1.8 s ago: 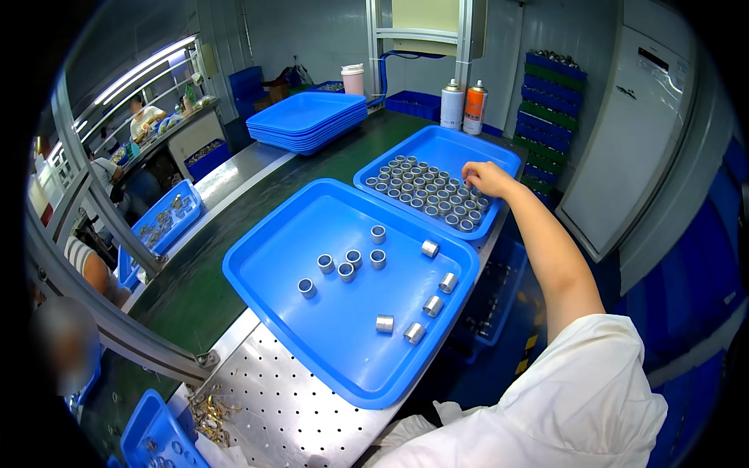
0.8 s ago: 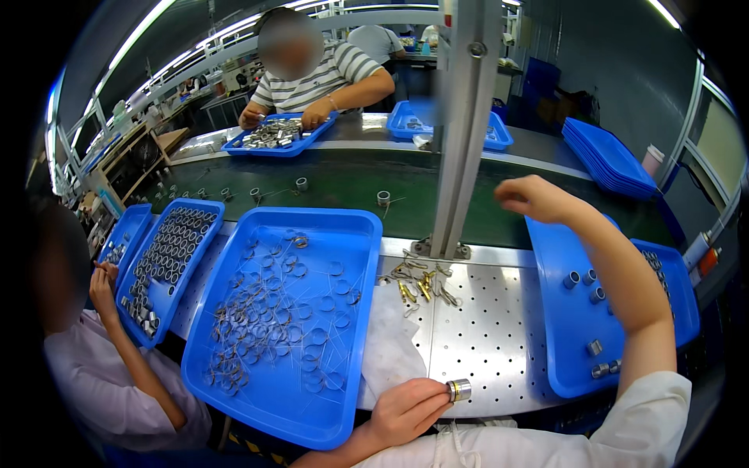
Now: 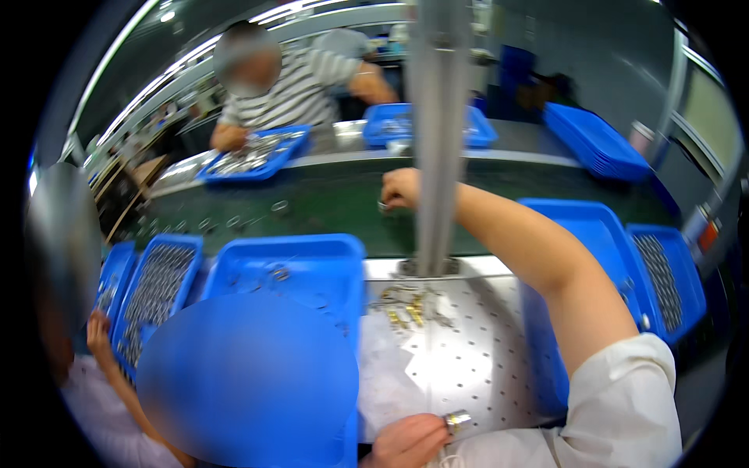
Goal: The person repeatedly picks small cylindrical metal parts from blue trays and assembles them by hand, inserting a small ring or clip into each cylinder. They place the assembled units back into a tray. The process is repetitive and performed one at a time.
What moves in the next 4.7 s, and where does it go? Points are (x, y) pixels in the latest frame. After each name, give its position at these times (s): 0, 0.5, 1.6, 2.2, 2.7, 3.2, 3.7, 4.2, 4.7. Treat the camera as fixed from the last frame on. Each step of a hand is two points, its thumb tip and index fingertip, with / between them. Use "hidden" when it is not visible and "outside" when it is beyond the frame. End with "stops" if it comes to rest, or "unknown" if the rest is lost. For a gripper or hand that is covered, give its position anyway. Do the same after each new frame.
small silver cylinder with wire tail: (384, 205) (685, 233) (677, 301) (671, 309) (671, 312) (670, 313) (670, 312) hidden hidden
left hand: (442, 438)/(438, 431) (407, 428)/(404, 422) (393, 418)/(390, 414) stops
right hand: (386, 209)/(384, 205) (679, 235)/(679, 229) (673, 305)/(672, 298) (668, 308)/(666, 304) (674, 314)/(667, 311) (674, 316)/(665, 315) (675, 313)/(666, 313) (671, 309)/(660, 308) (669, 307)/(657, 305)

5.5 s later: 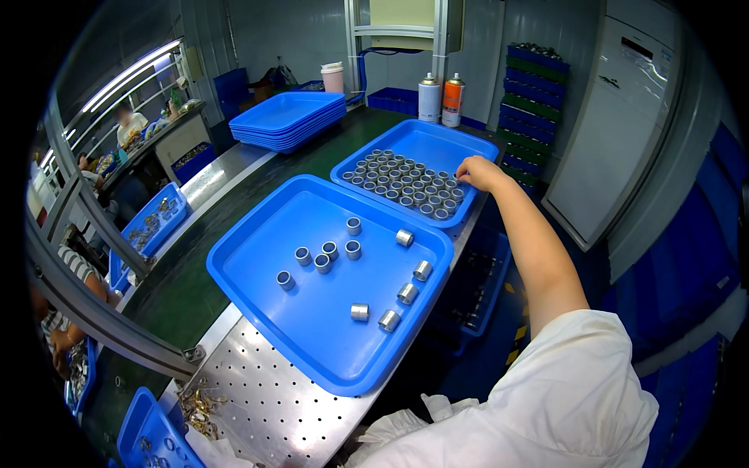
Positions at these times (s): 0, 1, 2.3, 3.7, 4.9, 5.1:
metal cylinder with gold band and wire spring: hidden outside (279, 465) stops
right hand: (463, 180)/(458, 177) (467, 185)/(463, 183) outside/(280, 460) outside/(280, 464) stops

